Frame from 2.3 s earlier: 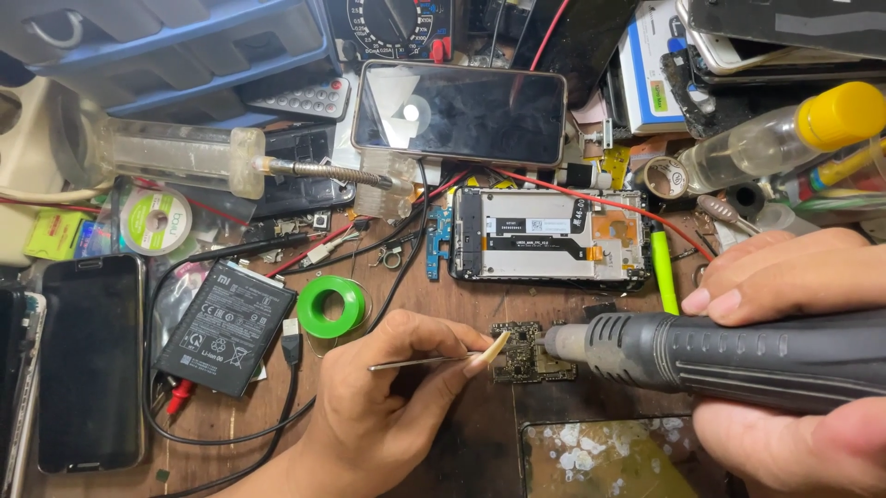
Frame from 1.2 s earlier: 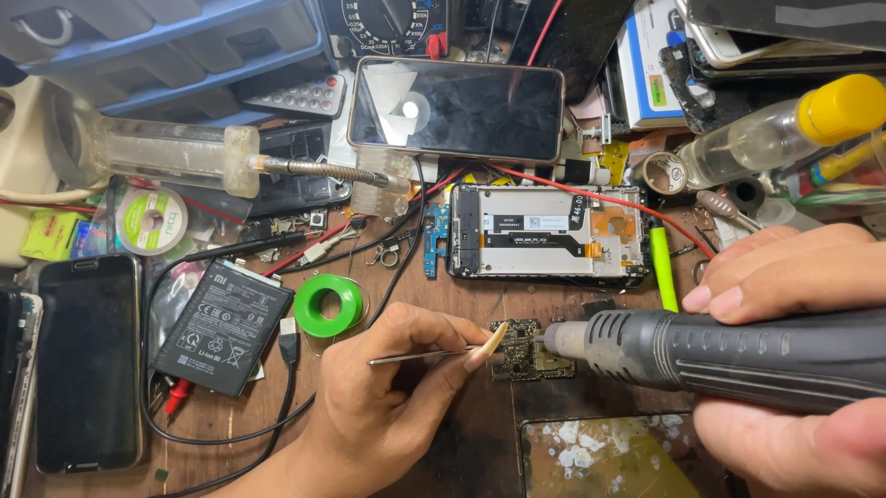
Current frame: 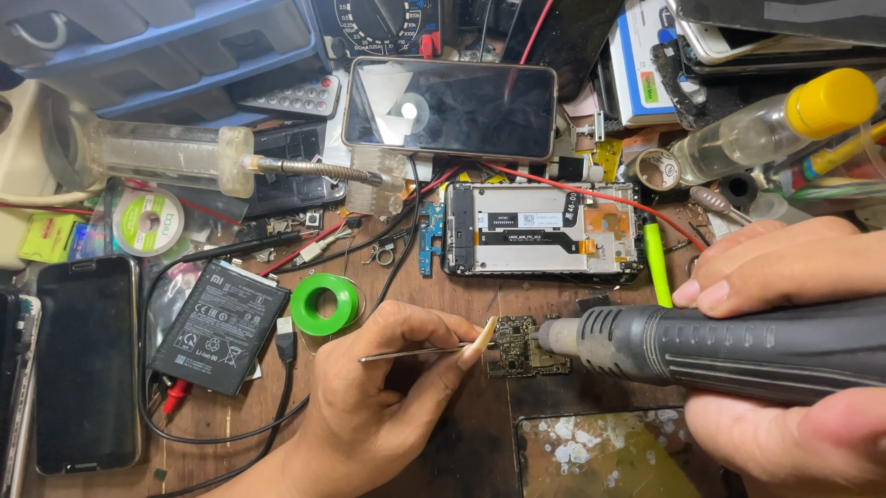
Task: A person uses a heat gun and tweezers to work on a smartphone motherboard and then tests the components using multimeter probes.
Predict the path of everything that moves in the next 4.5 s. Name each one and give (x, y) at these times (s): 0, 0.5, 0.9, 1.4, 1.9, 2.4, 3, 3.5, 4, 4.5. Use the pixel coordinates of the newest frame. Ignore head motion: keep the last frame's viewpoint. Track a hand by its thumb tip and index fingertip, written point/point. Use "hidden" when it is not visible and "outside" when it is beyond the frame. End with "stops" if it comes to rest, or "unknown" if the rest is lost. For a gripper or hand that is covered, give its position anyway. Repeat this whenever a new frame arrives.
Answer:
black and gray heat gun: (714, 349) (741, 357) (740, 358) (732, 353) (730, 354) stops
metal tweezers: (422, 351) (424, 356) (429, 366) stops
left hand: (470, 353)/(453, 347) (471, 360)/(456, 347) (478, 369)/(458, 357) (478, 368)/(466, 351) stops
right hand: (880, 395)/(778, 312) outside/(831, 360) outside/(826, 360) outside/(745, 317) outside/(736, 318) outside/(788, 348) outside/(731, 316) outside/(772, 335) outside/(729, 316) outside/(729, 321)

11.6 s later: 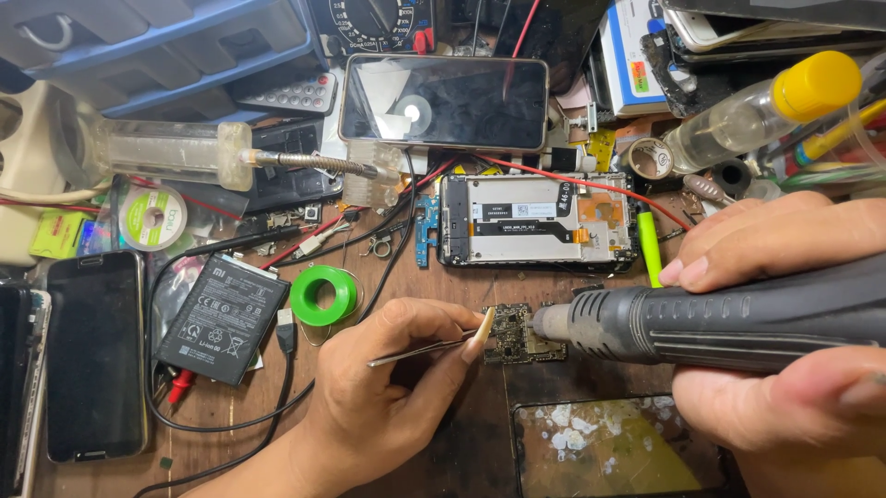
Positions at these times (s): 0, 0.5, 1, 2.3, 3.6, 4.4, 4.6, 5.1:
metal tweezers: (426, 349) (427, 349) (426, 348) (424, 317) (433, 325) stops
left hand: (471, 346)/(460, 337) (472, 345)/(459, 341) (472, 345)/(459, 335) (448, 320)/(417, 314) (456, 330)/(434, 319) stops

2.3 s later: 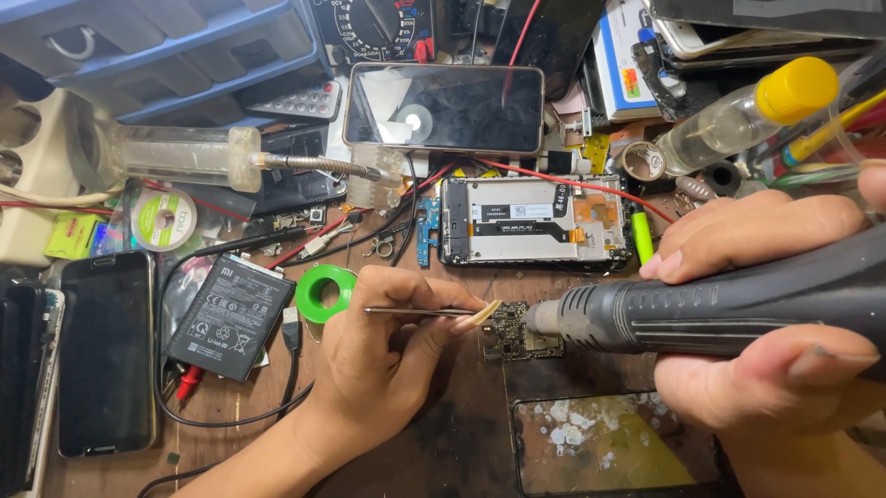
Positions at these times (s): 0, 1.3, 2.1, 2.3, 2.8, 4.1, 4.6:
left hand: (449, 315)/(420, 307) (457, 324)/(436, 313) stops
right hand: (828, 353)/(771, 203) (839, 365)/(705, 279) (837, 367)/(731, 280) (839, 370)/(704, 284) (837, 369)/(731, 281) (832, 373)/(787, 320) (844, 374)/(737, 286)

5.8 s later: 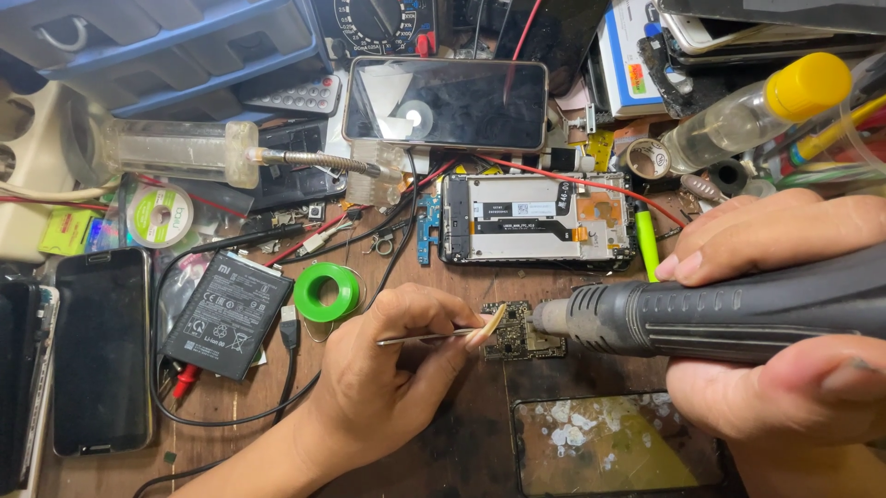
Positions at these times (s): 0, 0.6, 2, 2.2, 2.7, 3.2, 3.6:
black and gray heat gun: (705, 318) (705, 319) (703, 318) (703, 318) (703, 319) (691, 322) (684, 311)
metal tweezers: (435, 336) (436, 337) (437, 337) (437, 337) (437, 337) (412, 342) (424, 342)
left hand: (472, 339)/(449, 324) (471, 339)/(445, 330) (471, 339)/(446, 332) (475, 340)/(448, 331) (472, 339)/(447, 331) (460, 343)/(426, 335) (462, 348)/(441, 328)
right hand: (862, 397)/(779, 313) (854, 393)/(778, 317) (855, 395)/(778, 314) (855, 393)/(776, 317) (854, 397)/(777, 310) (832, 365)/(719, 285) (803, 334)/(712, 270)

